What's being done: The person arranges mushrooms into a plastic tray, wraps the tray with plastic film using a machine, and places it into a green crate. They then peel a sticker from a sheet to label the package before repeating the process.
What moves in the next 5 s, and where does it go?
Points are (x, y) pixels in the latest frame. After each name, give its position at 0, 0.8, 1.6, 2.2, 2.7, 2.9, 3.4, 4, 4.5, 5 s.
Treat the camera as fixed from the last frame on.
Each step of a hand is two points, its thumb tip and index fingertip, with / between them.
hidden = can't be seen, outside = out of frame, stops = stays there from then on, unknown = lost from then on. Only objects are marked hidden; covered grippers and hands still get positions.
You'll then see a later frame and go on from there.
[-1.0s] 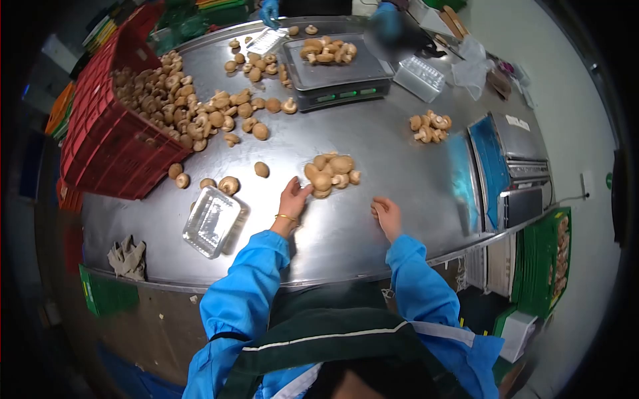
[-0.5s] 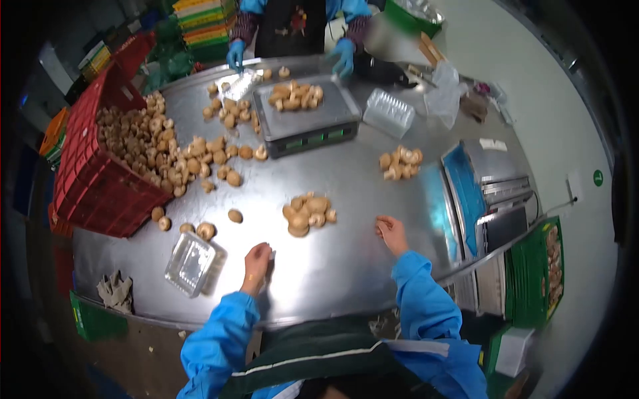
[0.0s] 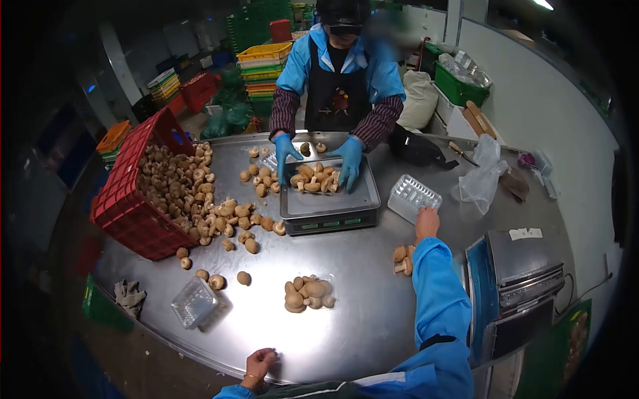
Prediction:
clear plastic tray: (413, 199) (418, 196) (404, 291) (229, 358) (227, 362) (225, 362) (224, 363) (231, 360) (251, 350) (267, 331)
clear plastic tray: hidden hidden hidden hidden hidden hidden hidden (237, 360) (232, 355) (226, 339)
stack of clear plastic trays: (196, 302) (196, 302) (189, 298) (162, 285) stops
left hand: (273, 354)/(271, 351) (289, 357)/(288, 353) (195, 291)/(208, 287) (245, 361)/(237, 328) (240, 367)/(232, 335) (238, 368)/(230, 336) (236, 366)/(228, 337) (241, 361)/(232, 334) (229, 348)/(221, 332) (218, 343)/(211, 335)
right hand: (418, 215)/(421, 211) (424, 205)/(426, 202) (414, 321)/(415, 318) (247, 379)/(245, 374) (244, 369)/(243, 370) (244, 370)/(242, 369) (243, 367)/(239, 365) (247, 364)/(243, 362) (267, 347)/(265, 344) (285, 337)/(286, 331)

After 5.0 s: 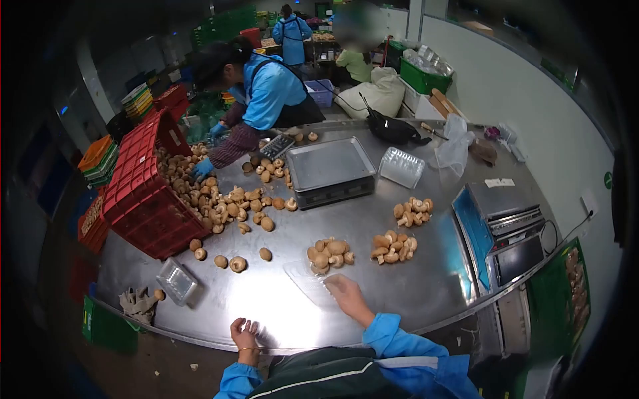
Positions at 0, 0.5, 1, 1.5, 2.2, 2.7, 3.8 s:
clear plastic tray: (310, 283) (305, 299) (301, 299) (288, 270) (239, 225) (239, 216) (236, 253)
clear plastic tray: (255, 321) (232, 318) stops
large round mushroom: (238, 264) (238, 264) (238, 264) (238, 264) (230, 223) hidden (239, 261)
oval brown mushroom: (266, 254) (266, 254) (266, 254) (266, 254) (255, 233) (248, 219) (248, 250)
small round mushroom: (221, 261) (221, 261) (221, 261) (221, 261) (217, 217) (230, 203) (233, 247)
left hand: (249, 325)/(240, 319) (219, 324)/(211, 318) (273, 318)/(273, 309) (248, 291)/(227, 285) (225, 223)/(215, 213) (230, 216)/(227, 209) (242, 265)/(227, 249)
right hand: (328, 284)/(327, 280) (321, 305)/(318, 303) (313, 302)/(310, 295) (304, 258)/(308, 261) (247, 213)/(248, 213) (247, 222)/(246, 220) (227, 215)/(220, 205)

